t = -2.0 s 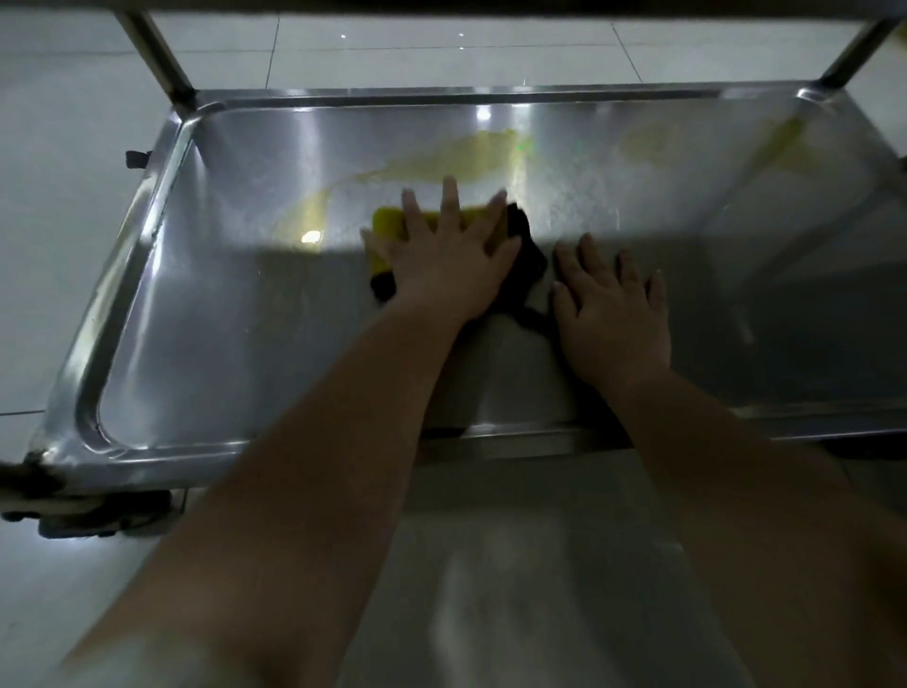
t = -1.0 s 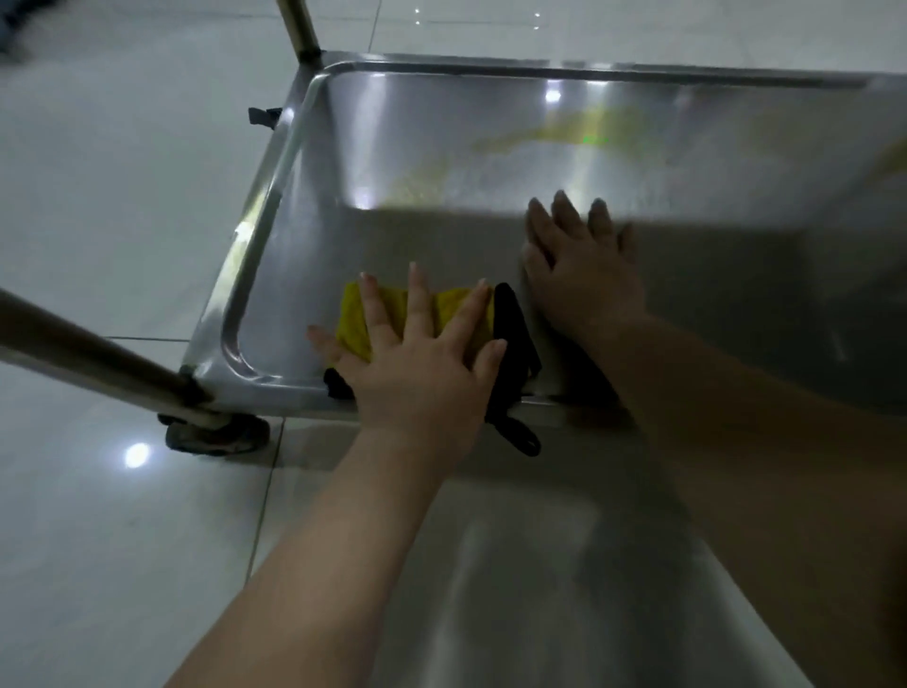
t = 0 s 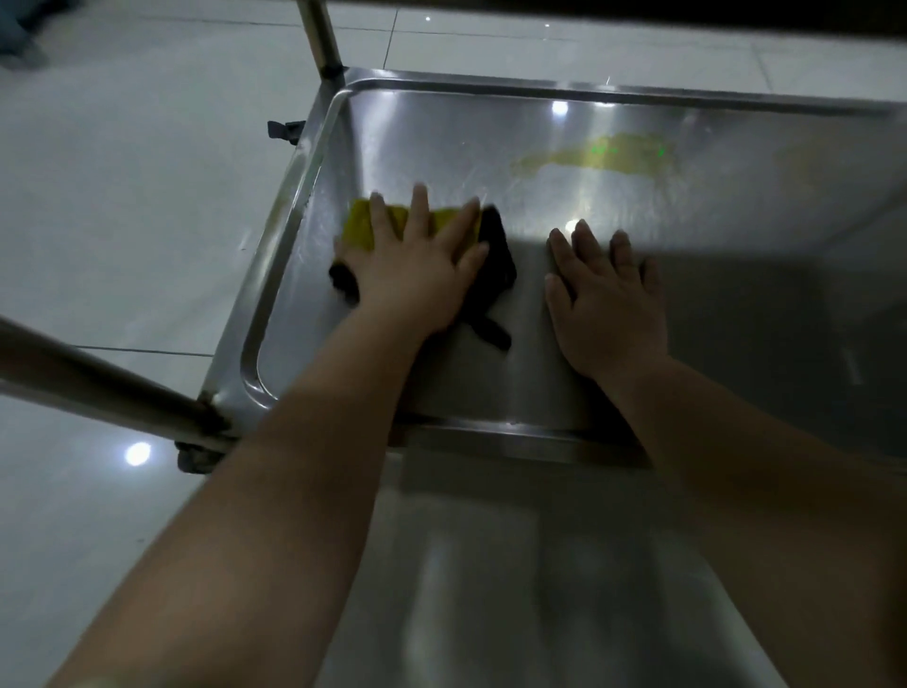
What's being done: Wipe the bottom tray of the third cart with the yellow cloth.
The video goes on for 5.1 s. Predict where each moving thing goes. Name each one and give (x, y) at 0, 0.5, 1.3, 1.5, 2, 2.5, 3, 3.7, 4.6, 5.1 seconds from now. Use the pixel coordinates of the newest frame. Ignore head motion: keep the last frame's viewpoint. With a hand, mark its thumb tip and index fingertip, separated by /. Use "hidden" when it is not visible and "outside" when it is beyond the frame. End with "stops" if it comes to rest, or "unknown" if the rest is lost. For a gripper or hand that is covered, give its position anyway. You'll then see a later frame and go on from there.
yellow cloth with black trim: (425, 252) (353, 360) (372, 170) (353, 326) (364, 245) (386, 354) (487, 304) (614, 377) (695, 377) (806, 296)
left hand: (481, 238)/(470, 187) (419, 369)/(403, 302) (429, 175)/(416, 136) (424, 325)/(417, 265) (423, 247)/(410, 196) (449, 368)/(440, 299) (556, 293)/(526, 250) (689, 405)/(666, 337) (576, 317)/(582, 279) (656, 340)/(637, 290)
right hand: (552, 275)/(558, 227) (551, 277)/(557, 231) (475, 263)/(480, 217) (475, 264)/(481, 218) (477, 262)/(481, 219) (594, 290)/(582, 248) (704, 320)/(704, 275) (707, 323)/(709, 274) (642, 382)/(634, 317) (739, 273)/(763, 227)

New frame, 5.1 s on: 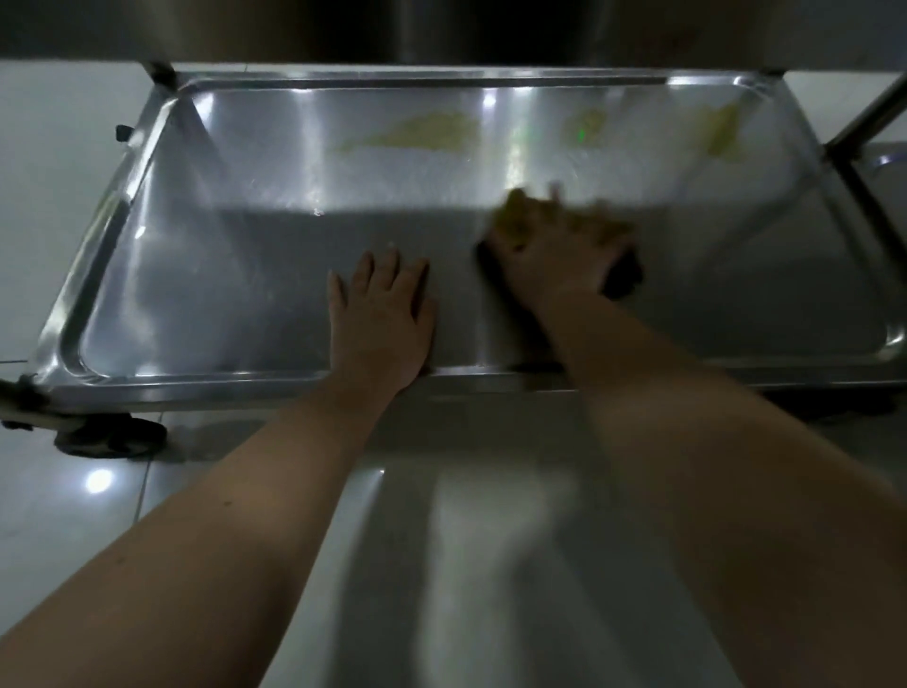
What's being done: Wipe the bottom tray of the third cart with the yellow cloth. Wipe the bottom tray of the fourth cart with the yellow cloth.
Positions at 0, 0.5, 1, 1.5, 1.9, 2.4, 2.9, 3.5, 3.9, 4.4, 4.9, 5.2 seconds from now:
yellow cloth with black trim: (560, 244) (645, 234) (735, 306) (744, 317) (502, 329) (513, 355) (435, 461) hidden hidden hidden hidden hidden
left hand: (428, 294)/(417, 254) (436, 298)/(420, 264) (436, 300)/(422, 265) (436, 300)/(425, 266) (401, 280)/(404, 254) (490, 326)/(477, 295) (298, 441)/(351, 368) unknown
right hand: (498, 230)/(525, 189) (588, 209)/(626, 184) (666, 280)/(706, 245) (679, 307)/(711, 261) (483, 316)/(476, 279) (534, 331)/(533, 314) (521, 463)/(481, 388) unknown

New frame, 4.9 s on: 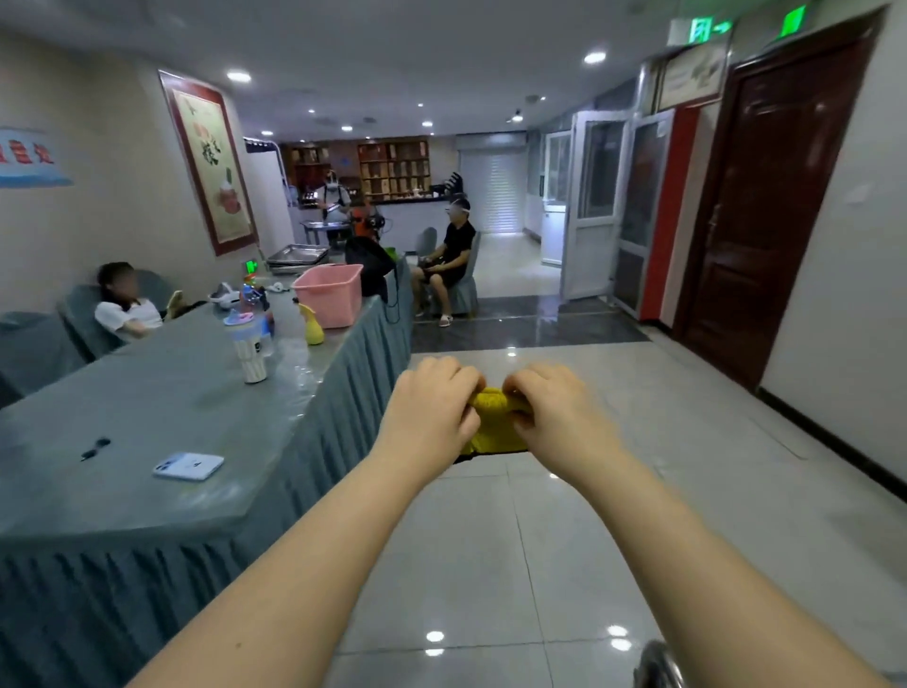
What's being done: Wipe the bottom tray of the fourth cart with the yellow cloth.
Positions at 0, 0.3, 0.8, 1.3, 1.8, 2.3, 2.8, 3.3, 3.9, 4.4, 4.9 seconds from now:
yellow cloth with black trim: (495, 423) (573, 383) (772, 386) (862, 469) (865, 564) (846, 606) outside outside outside outside outside
left hand: (469, 411)/(474, 393) (555, 371)/(563, 363) (751, 376)/(765, 369) (850, 453)/(866, 456) (865, 552)/(885, 562) (859, 600)/(870, 614) outside outside outside outside outside
right hand: (518, 410)/(511, 395) (595, 383)/(591, 370) (790, 395)/(796, 380) (858, 478)/(876, 472) (854, 566)/(877, 575) (825, 598)/(844, 613) outside outside outside outside outside

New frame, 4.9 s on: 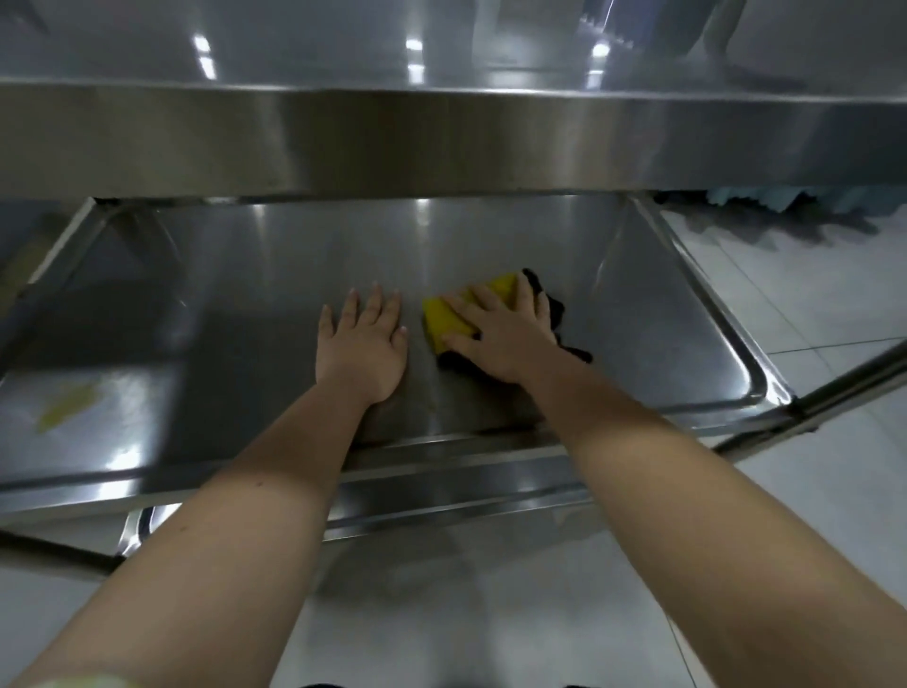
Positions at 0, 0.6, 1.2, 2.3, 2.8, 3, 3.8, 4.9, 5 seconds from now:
yellow cloth with black trim: (489, 316) (590, 331) (703, 352) (651, 350) (612, 289) (459, 282) (656, 367) (734, 350) (731, 349)
left hand: (399, 324)/(393, 287) (421, 322)/(413, 286) (428, 323)/(419, 286) (358, 359)/(355, 315) (357, 360)/(348, 315) (357, 361)/(343, 315) (422, 336)/(418, 306) (627, 335)/(615, 300) (620, 328)/(614, 304)
right hand: (448, 333)/(451, 291) (550, 341)/(560, 297) (647, 343)/(673, 310) (590, 336)/(621, 310) (564, 283)/(589, 264) (406, 289)/(424, 261) (606, 376)/(618, 325) (686, 358)/(694, 311) (683, 354)/(692, 310)

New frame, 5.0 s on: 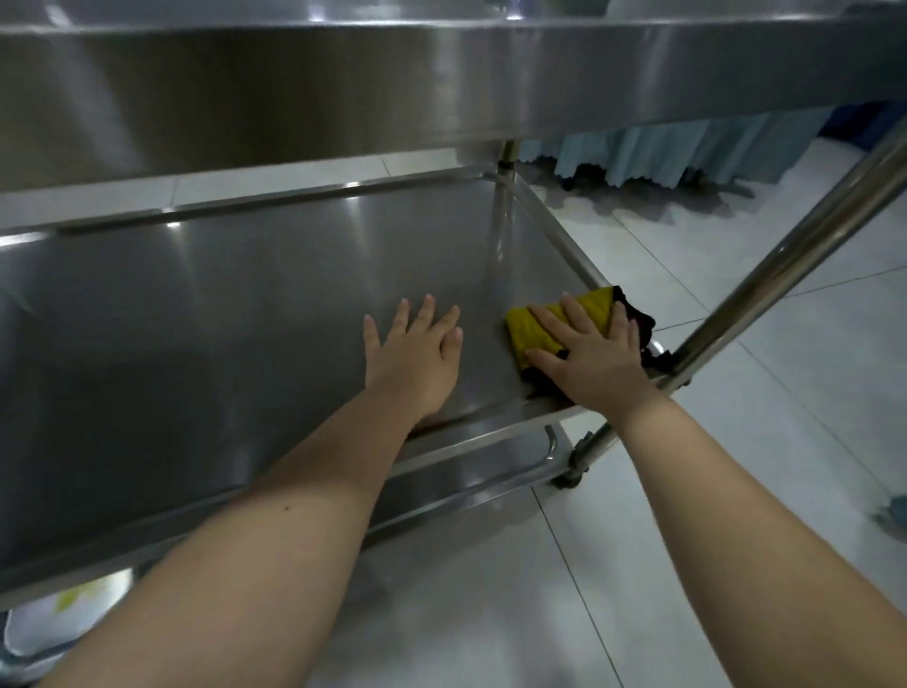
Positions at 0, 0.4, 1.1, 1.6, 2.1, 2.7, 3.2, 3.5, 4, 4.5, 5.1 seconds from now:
yellow cloth with black trim: (575, 335) (472, 377) (472, 375) outside outside outside outside outside outside outside outside
left hand: (456, 327)/(458, 301) (237, 377)/(243, 338) (155, 421)/(159, 371) outside (31, 350)/(15, 312) (25, 363)/(15, 319) outside outside outside outside outside
right hand: (529, 346)/(537, 298) (424, 400)/(439, 352) (412, 384)/(443, 333) outside (104, 375)/(118, 331) (100, 376)/(116, 330) (97, 374)/(117, 333) outside outside stops

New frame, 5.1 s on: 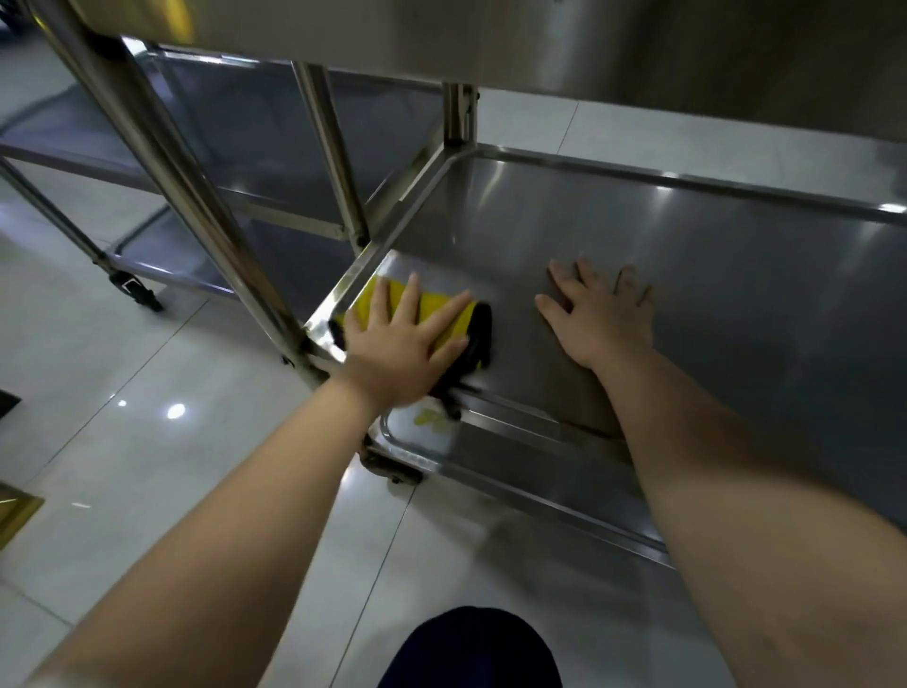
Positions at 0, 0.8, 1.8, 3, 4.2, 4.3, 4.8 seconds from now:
yellow cloth with black trim: (414, 322) (474, 350) (412, 339) (797, 382) (764, 615) (746, 566) (738, 492)
left hand: (461, 331)/(461, 286) (524, 353)/(507, 311) (461, 342)/(440, 298) (801, 357)/(784, 330) (748, 582)/(750, 568) (729, 539)/(742, 529) (669, 479)/(669, 445)
right hand: (540, 294)/(556, 261) (682, 346)/(696, 307) (678, 348)/(686, 314) outside/(904, 324) (822, 625)/(792, 591) (800, 568)/(771, 538) (699, 481)/(710, 449)

